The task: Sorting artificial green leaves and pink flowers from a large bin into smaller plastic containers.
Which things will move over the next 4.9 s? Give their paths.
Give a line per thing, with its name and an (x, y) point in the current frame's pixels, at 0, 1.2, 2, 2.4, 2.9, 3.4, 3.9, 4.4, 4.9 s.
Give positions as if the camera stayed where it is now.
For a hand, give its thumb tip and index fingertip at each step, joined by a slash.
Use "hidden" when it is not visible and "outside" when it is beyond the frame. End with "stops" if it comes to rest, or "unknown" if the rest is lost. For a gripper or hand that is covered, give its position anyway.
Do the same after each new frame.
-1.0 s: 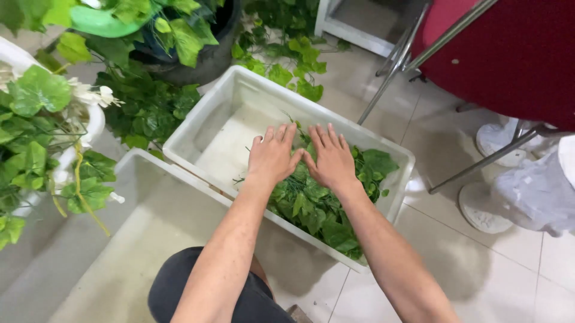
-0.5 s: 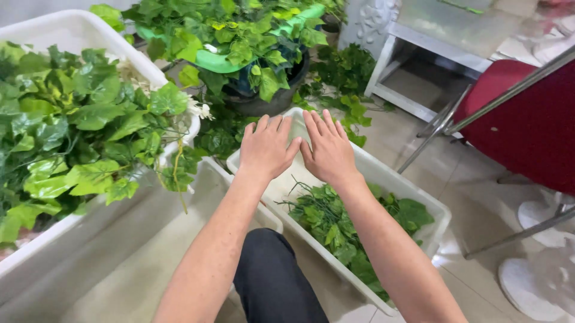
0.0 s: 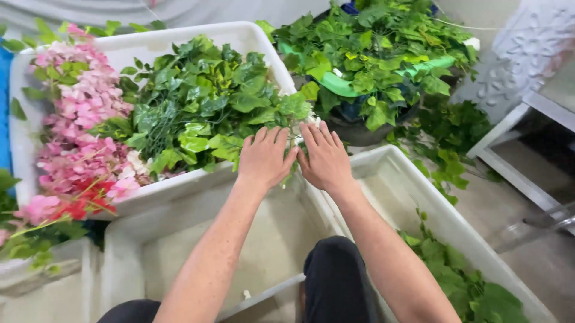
bunch of artificial green ivy leaves: (205, 109) (205, 109) (195, 107) (187, 108) (183, 107) (184, 103) (159, 108) (166, 119) (194, 114)
left hand: (294, 151)/(285, 132) (180, 143)/(164, 126) (180, 151)/(176, 147) (198, 173)/(195, 166) (173, 154)/(172, 144) (167, 156)/(164, 146) (168, 138)/(169, 135) (147, 152)/(157, 151) (136, 152)/(161, 161)
right hand: (298, 151)/(302, 125) (205, 169)/(203, 148) (197, 167)/(194, 148) (199, 148)/(197, 143) (204, 161)/(202, 164) (198, 159)/(195, 163) (192, 161)/(187, 140) (177, 179)/(168, 155) (200, 154)/(190, 152)

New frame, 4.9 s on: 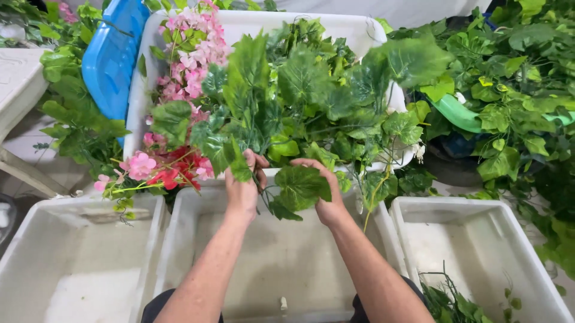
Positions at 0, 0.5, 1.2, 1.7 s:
bunch of artificial green ivy leaves: (289, 109) (312, 132) (318, 125) (315, 126)
left hand: (244, 148)/(264, 164) (282, 189)/(287, 190) (277, 165)/(292, 174) (278, 165)/(285, 174)
right hand: (304, 167)/(293, 160) (298, 171)/(294, 170) (304, 164)/(306, 167) (294, 174)/(302, 176)

